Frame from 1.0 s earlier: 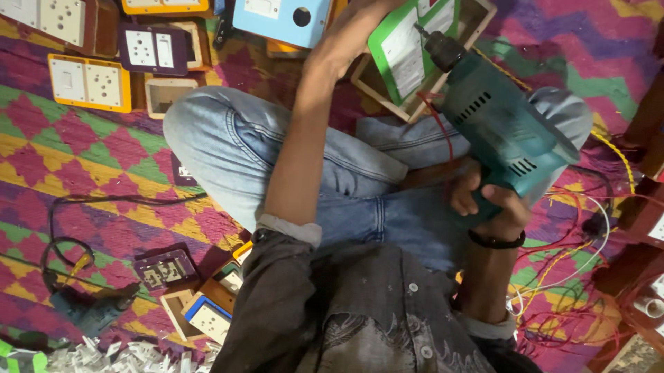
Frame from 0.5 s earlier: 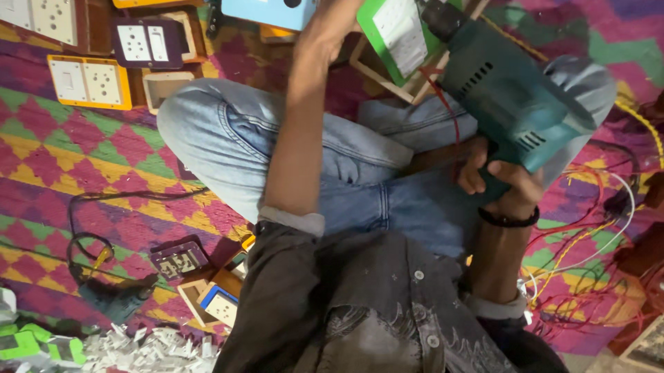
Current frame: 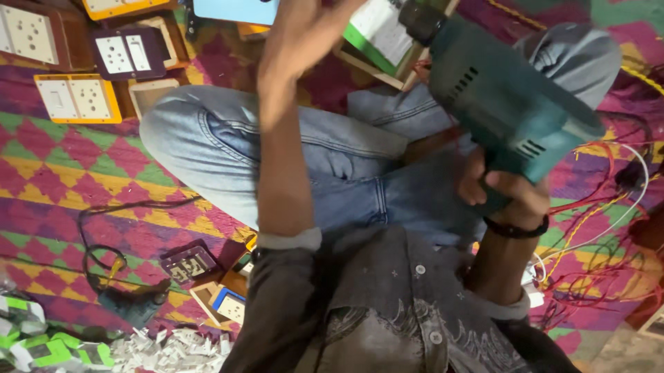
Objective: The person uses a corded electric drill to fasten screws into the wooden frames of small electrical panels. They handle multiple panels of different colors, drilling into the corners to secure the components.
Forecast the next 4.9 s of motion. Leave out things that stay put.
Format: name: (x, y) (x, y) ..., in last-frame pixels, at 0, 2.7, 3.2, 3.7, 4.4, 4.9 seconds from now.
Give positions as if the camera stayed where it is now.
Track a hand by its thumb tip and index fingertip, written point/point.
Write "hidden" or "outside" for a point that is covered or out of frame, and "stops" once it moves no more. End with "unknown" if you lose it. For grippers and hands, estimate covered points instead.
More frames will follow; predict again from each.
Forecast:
teal corded electric drill: (502, 98) (464, 118) (496, 110) (497, 102) (493, 87) (502, 98)
large green switchboard faceplate: (386, 21) hidden (393, 51) (400, 21) outside outside
right hand: (499, 179)/(484, 142) (454, 181)/(447, 162) (483, 181)/(470, 160) (488, 169)/(479, 132) (481, 157)/(474, 129) (486, 166)/(476, 135)

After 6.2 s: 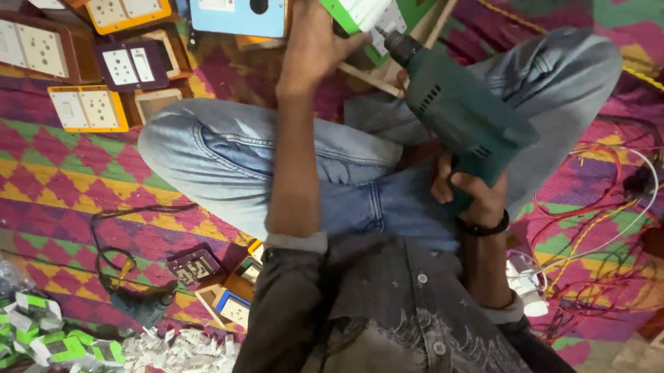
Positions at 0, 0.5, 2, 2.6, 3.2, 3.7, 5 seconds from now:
teal corded electric drill: (462, 114) (454, 108) (444, 108) (488, 86) (485, 81) (483, 76) (493, 90)
large green switchboard faceplate: (382, 10) outside outside outside outside outside outside
left hand: (367, 38)/(348, 9) (367, 27)/(352, 4) (366, 11)/outside (394, 19)/outside (391, 14)/outside (391, 12)/outside (397, 24)/outside
right hand: (459, 177)/(453, 143) (451, 171)/(444, 154) (435, 166)/(434, 139) (485, 150)/(473, 123) (479, 133)/(469, 113) (477, 128)/(466, 114) (483, 146)/(475, 121)

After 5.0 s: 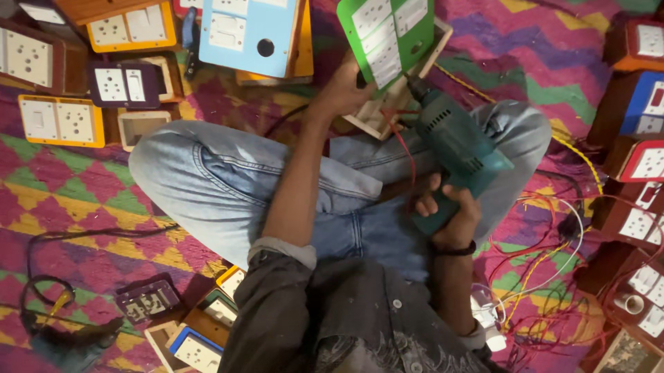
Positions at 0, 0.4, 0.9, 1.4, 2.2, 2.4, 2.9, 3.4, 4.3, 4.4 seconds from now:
teal corded electric drill: (458, 143) (456, 136) (457, 137) (448, 135) (453, 137) (447, 140) (431, 145) (426, 141) stops
large green switchboard faceplate: (391, 29) (390, 36) (391, 36) (389, 14) (390, 10) (388, 11) (385, 2) stops
left hand: (379, 82)/(380, 44) (381, 84)/(374, 42) (379, 84)/(377, 45) (387, 81)/(383, 29) (377, 73)/(372, 46) (376, 71)/(368, 48) (370, 68)/(364, 44) stops
right hand: (450, 189)/(443, 167) (450, 186)/(444, 162) (452, 186)/(446, 161) (448, 180)/(439, 177) (442, 182)/(433, 170) (437, 191)/(437, 170) (422, 193)/(420, 181) (415, 189)/(413, 176) (418, 188)/(420, 169) (418, 187)/(420, 168)

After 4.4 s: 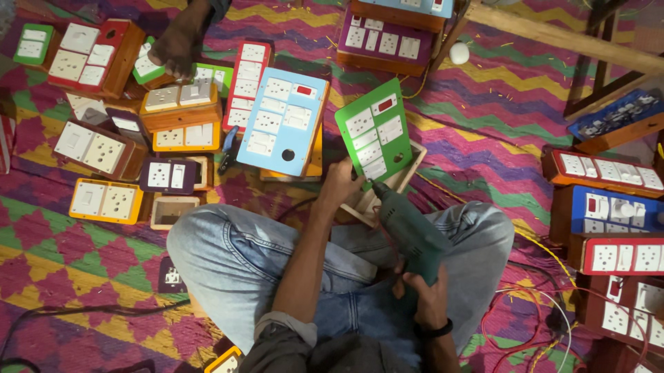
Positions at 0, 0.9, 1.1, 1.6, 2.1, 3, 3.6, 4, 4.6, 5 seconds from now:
teal corded electric drill: (412, 231) (414, 234) (414, 233) (412, 232) (412, 231) (438, 235) (431, 237) (432, 236) (435, 242) (435, 242)
large green switchboard faceplate: (375, 133) (377, 135) (378, 135) (378, 130) (374, 131) (377, 143) (368, 140) (370, 144) (371, 149) (371, 157)
left hand: (365, 176)/(361, 158) (367, 177)/(363, 160) (368, 177)/(365, 161) (368, 176)/(365, 159) (366, 176)/(363, 156) (364, 182)/(360, 160) (369, 186)/(360, 154) (381, 191)/(379, 166) (376, 190)/(369, 168) (376, 191)/(373, 173)
right hand: (408, 275)/(409, 258) (412, 278)/(409, 261) (412, 278)/(407, 258) (407, 266)/(408, 262) (406, 263)/(408, 261) (431, 271)/(431, 253) (427, 275)/(426, 260) (428, 275)/(426, 263) (431, 283)/(429, 266) (432, 283)/(428, 262)

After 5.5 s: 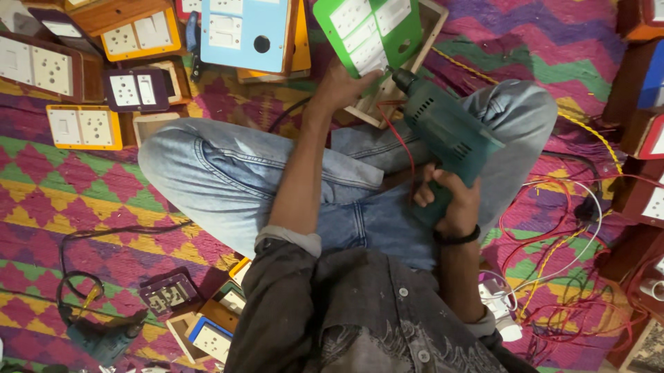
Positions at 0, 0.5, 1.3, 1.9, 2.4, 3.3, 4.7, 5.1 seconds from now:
teal corded electric drill: (449, 131) (450, 128) (451, 130) (431, 133) (426, 129) (441, 124) (461, 121) (456, 122)
large green switchboard faceplate: (370, 26) (373, 22) (374, 5) outside (375, 19) (376, 11) (394, 18) (385, 15)
left hand: (378, 74)/(373, 53) (382, 73)/(369, 47) (376, 71)/(376, 49) (362, 60)/(347, 50) (362, 65)/(355, 52) (359, 65)/(345, 46) (382, 63)/(380, 37) (379, 59)/(376, 28)
right hand: (440, 174)/(437, 161) (446, 177)/(442, 157) (445, 178)/(443, 159) (431, 179)/(426, 169) (422, 178)/(421, 157) (440, 180)/(432, 164) (458, 179)/(448, 155) (447, 170)/(441, 155)

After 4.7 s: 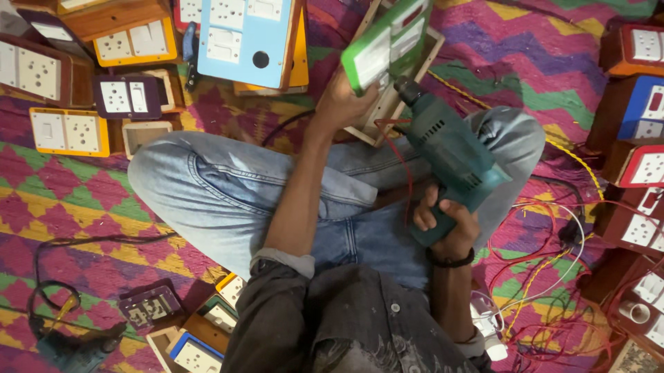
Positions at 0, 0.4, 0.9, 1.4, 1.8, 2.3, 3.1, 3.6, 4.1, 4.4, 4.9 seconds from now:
teal corded electric drill: (451, 148) (446, 149) (438, 152) (449, 154) (442, 157) (444, 156) (442, 162) (431, 161) (429, 162) (428, 166) (438, 171)
large green switchboard faceplate: (389, 44) (380, 40) (379, 44) (375, 46) (378, 51) (375, 57) (373, 62) (376, 60) (380, 62) (384, 60) (387, 65)
left hand: (376, 86)/(375, 61) (374, 81)/(372, 51) (373, 82)/(373, 52) (371, 75)/(368, 50) (373, 83)/(371, 60) (374, 84)/(374, 65) (360, 95)/(348, 68) (354, 84)/(335, 48) (355, 86)/(344, 50) (358, 85)/(341, 45) (363, 80)/(350, 60)
right hand: (448, 205)/(438, 181) (437, 195)/(431, 180) (429, 198)/(427, 182) (440, 206)/(431, 190) (434, 214)/(425, 195) (435, 213)/(427, 187) (439, 223)/(429, 191) (430, 222)/(421, 191) (422, 218)/(417, 198) (422, 226)/(417, 191) (425, 232)/(420, 206)

